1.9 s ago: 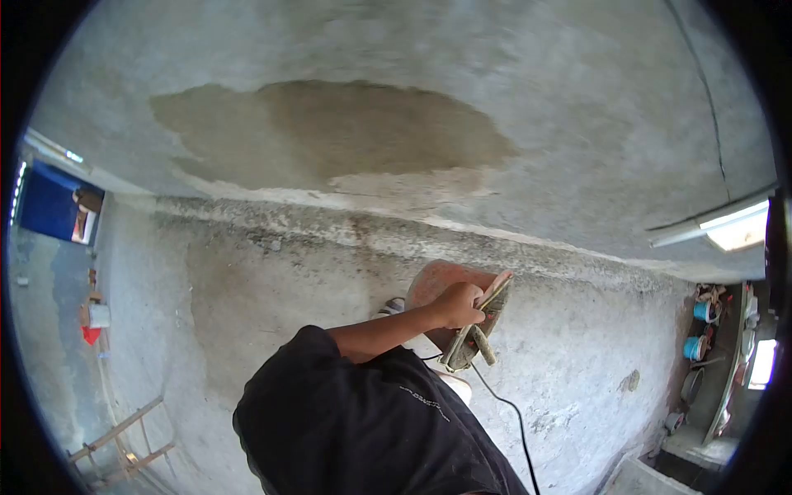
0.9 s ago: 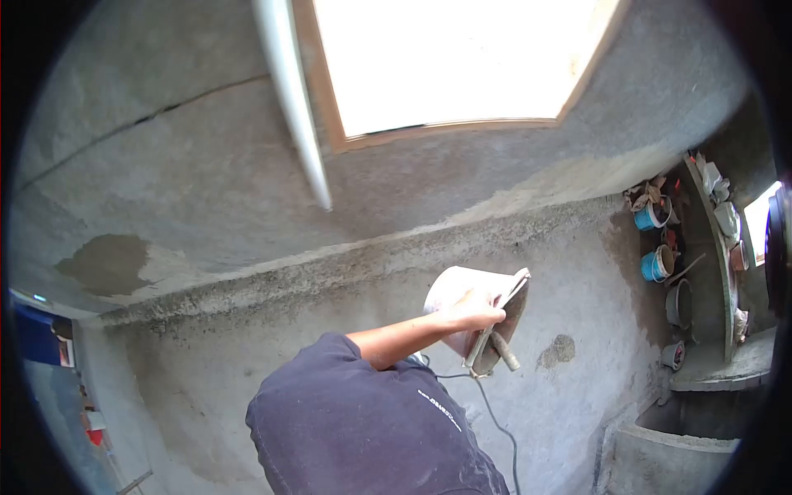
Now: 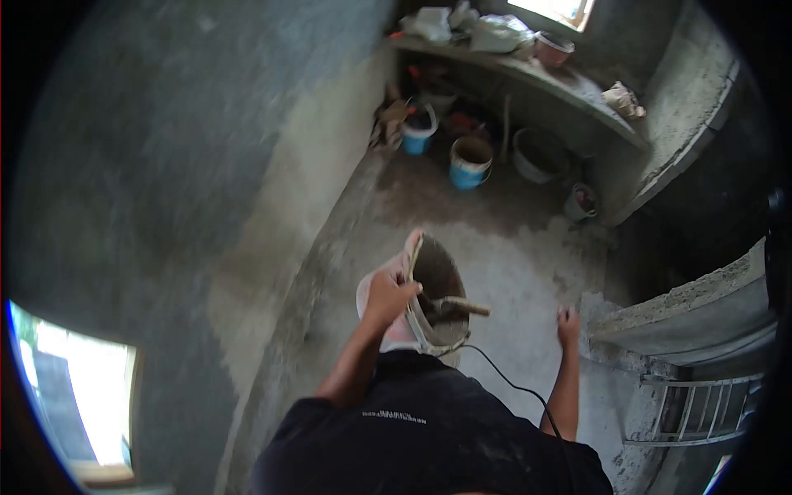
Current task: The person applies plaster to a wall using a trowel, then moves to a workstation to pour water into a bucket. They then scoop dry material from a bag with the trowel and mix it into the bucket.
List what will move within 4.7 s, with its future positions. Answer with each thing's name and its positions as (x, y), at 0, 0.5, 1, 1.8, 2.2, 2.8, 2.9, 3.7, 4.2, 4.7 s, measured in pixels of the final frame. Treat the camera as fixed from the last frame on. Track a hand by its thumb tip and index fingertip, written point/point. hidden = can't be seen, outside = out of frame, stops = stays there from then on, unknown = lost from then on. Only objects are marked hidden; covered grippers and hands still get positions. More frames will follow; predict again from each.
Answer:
mortar-coated pink bucket: (421, 293) (517, 171) (576, 120) (582, 71) (561, 72) (584, 68) stops
wooden-handled trowel: (445, 304) (544, 166) (588, 129) (622, 78) (642, 96) (644, 102) (645, 105) (645, 103) (646, 102) (645, 94)
left hand: (414, 283)/(408, 284) (520, 146)/(520, 143) (575, 94)/(575, 92) (584, 54)/(583, 54) (563, 58)/(561, 61) (623, 99)/(616, 89) (619, 91)/(609, 87) (610, 79)/(614, 90) (623, 86)/(624, 99) (624, 71)/(623, 76)
right hand: (560, 308)/(560, 313) (548, 305)/(551, 307) (608, 129)/(602, 134) (629, 88)/(630, 93) (649, 102)/(651, 107) (650, 110)/(649, 104) (651, 113)/(650, 107) (649, 109)/(651, 106) (651, 108)/(653, 106) (652, 100)/(655, 101)

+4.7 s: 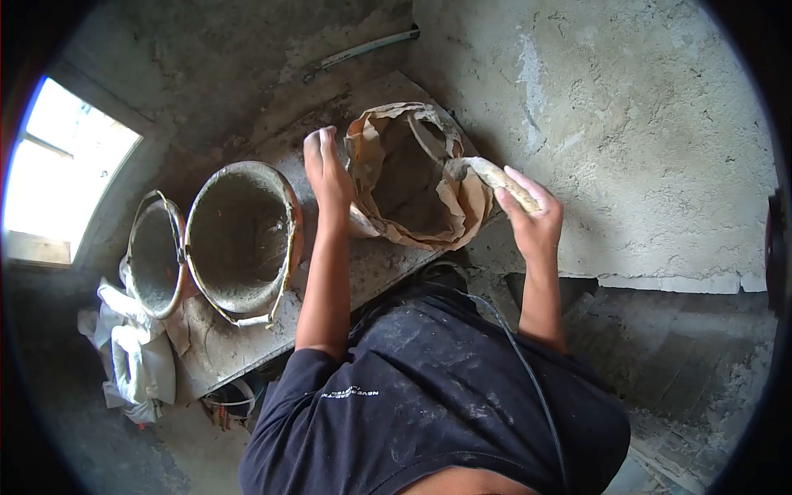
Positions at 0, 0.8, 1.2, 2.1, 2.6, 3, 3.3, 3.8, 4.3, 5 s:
wooden-handled trowel: (460, 166) (337, 170) (319, 187) (320, 202) (311, 207) (298, 202) (297, 202) (303, 195) (311, 178) (239, 220)
brown paper cement bag: (415, 176) (415, 176) (401, 185) (417, 174) (414, 175) (402, 185) (400, 179) (399, 184) (395, 193) (395, 193)
left hand: (325, 132)/(337, 132) (366, 194)/(371, 196) (348, 228)/(355, 217) (366, 249)/(366, 226) (348, 255)/(349, 236) (331, 251)/(336, 238) (329, 251)/(333, 231) (332, 257)/(335, 228) (376, 219)/(373, 198) (194, 338)/(198, 338)
right hand: (501, 191)/(510, 169) (434, 144)/(458, 114) (431, 152)/(427, 147) (428, 114)/(419, 118) (426, 120)/(421, 125) (415, 115)/(412, 125) (425, 135)/(432, 114) (441, 138)/(434, 133) (409, 171)/(387, 166) (268, 241)/(273, 221)

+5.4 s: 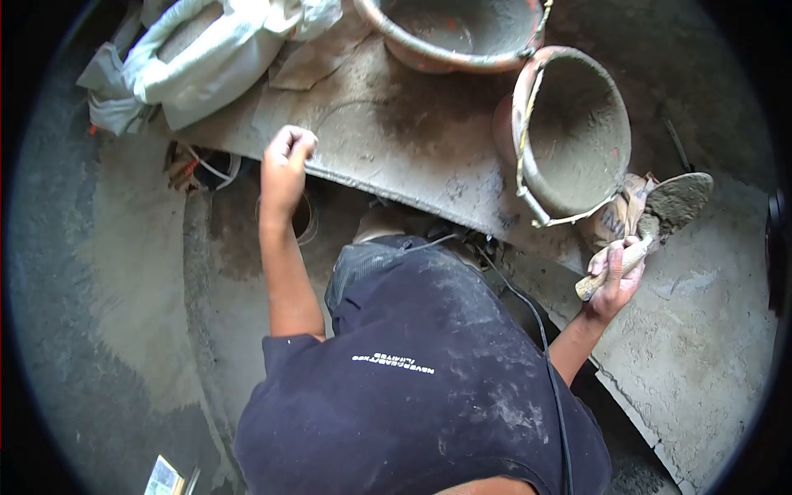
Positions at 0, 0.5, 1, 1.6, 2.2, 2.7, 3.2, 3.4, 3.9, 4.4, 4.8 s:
wooden-handled trowel: (648, 235) (608, 294) (572, 304) (610, 205) (573, 192) stops
blue pail with yellowish interior: (301, 219) (301, 219) (301, 219) (301, 219) (301, 219) (301, 219) (291, 214) (291, 214) (289, 214) (279, 232) (242, 275)
left hand: (310, 139)/(311, 145) (212, 281)/(215, 277) (232, 386)/(234, 384) (186, 396)/(187, 394) (195, 350)/(197, 348) (252, 250)/(254, 251) (262, 218)/(268, 218) (266, 220)/(268, 218) (260, 218)/(266, 217) (249, 244)/(256, 240) (195, 258)/(214, 253)
right hand: (615, 251)/(624, 236) (584, 305)/(591, 289) (555, 318)/(560, 304) (618, 198)/(634, 194) (406, 292)/(404, 290) (340, 230)/(348, 228) (304, 200)/(312, 202) (307, 202)/(316, 203) (308, 204)/(315, 201) (301, 223)/(307, 217) (295, 268)/(296, 267)

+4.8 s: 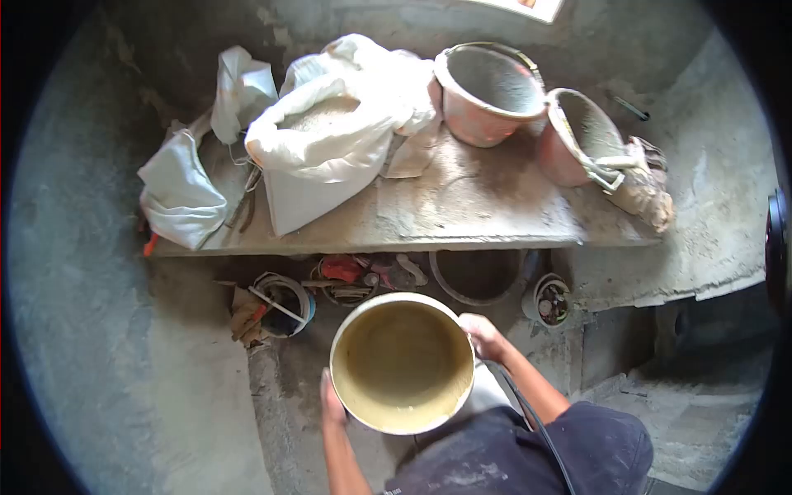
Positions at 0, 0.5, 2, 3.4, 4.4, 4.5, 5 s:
blue pail with yellowish interior: (402, 363) (481, 283) (452, 178) (448, 185) (447, 174) (448, 173) (481, 155)
left hand: (326, 371)/(345, 364) (328, 260)/(381, 243) (429, 254)/(422, 245) (481, 306)/(491, 310) (405, 269)/(421, 256) (412, 258)/(420, 238) (403, 258)/(404, 241)
right hand: (462, 327)/(458, 332) (593, 210)/(563, 214) (565, 316)/(570, 297) (654, 269)/(641, 270) (594, 223)/(595, 179) (571, 216)/(570, 180) (555, 219)/(570, 193)

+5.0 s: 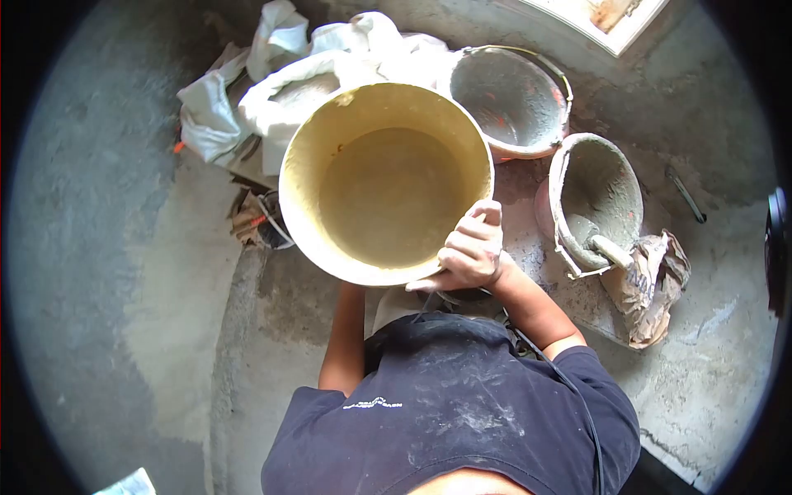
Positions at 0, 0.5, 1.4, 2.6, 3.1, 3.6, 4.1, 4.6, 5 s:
blue pail with yellowish interior: (387, 183) (361, 157) (441, 109) (422, 94) (422, 87) (417, 90) (384, 113) (341, 274) (356, 335)
left hand: (345, 234)/(357, 219) (323, 256)/(329, 241) (232, 198)/(263, 167) (174, 149)/(218, 131) (174, 137)/(219, 120) (167, 137)/(213, 119) (226, 205)/(250, 181) (222, 303)/(252, 267) (329, 375)/(335, 364)
right hand: (416, 279)/(458, 263) (357, 261)/(408, 242) (485, 139)/(513, 163) (522, 86)/(506, 109) (531, 71)/(505, 89) (554, 72)/(519, 87) (439, 78)/(467, 99) (331, 365)/(371, 330) (383, 369)/(401, 355)

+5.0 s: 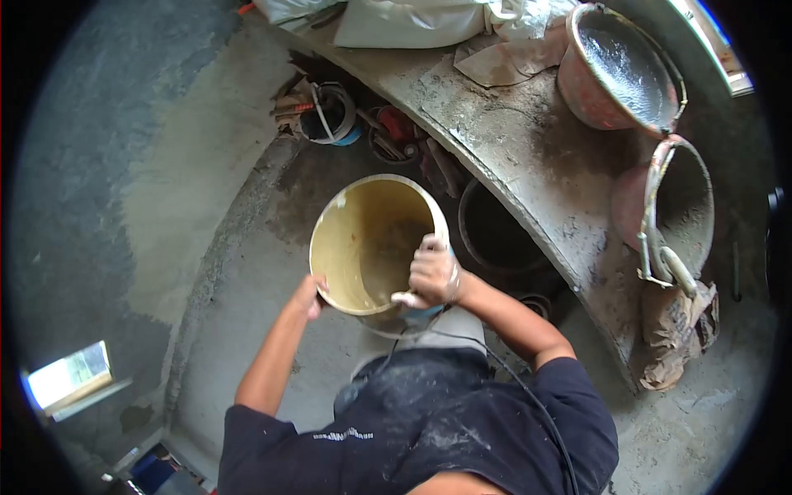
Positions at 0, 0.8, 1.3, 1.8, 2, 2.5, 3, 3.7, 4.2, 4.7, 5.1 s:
blue pail with yellowish interior: (379, 246) (394, 232) (413, 197) (403, 201) (403, 201) (403, 201) (403, 201) hidden hidden hidden hidden
pink bucket with gray interior: (619, 72) (619, 72) (619, 72) (619, 72) (619, 72) (619, 72) (619, 72) (617, 76) (614, 73) (626, 44) (665, 69)
left hand: (326, 285)/(337, 275) (383, 226)/(390, 209) (382, 199)/(385, 198) (357, 244)/(359, 238) (330, 296)/(329, 304) (313, 294)/(317, 295) (394, 207)/(400, 208) (580, 32)/(580, 54) (590, 35)/(589, 44) (607, 1)/(606, 5) (661, 27)/(660, 31)
right hand: (398, 297)/(428, 287) (484, 343)/(488, 346) (477, 369)/(482, 375) (469, 391)/(473, 397) (465, 390)/(469, 394) (475, 366)/(476, 369) (599, 362)/(586, 351) (663, 67)/(669, 87) (653, 56)/(660, 83) (677, 40)/(675, 60) (714, 73)/(708, 91)

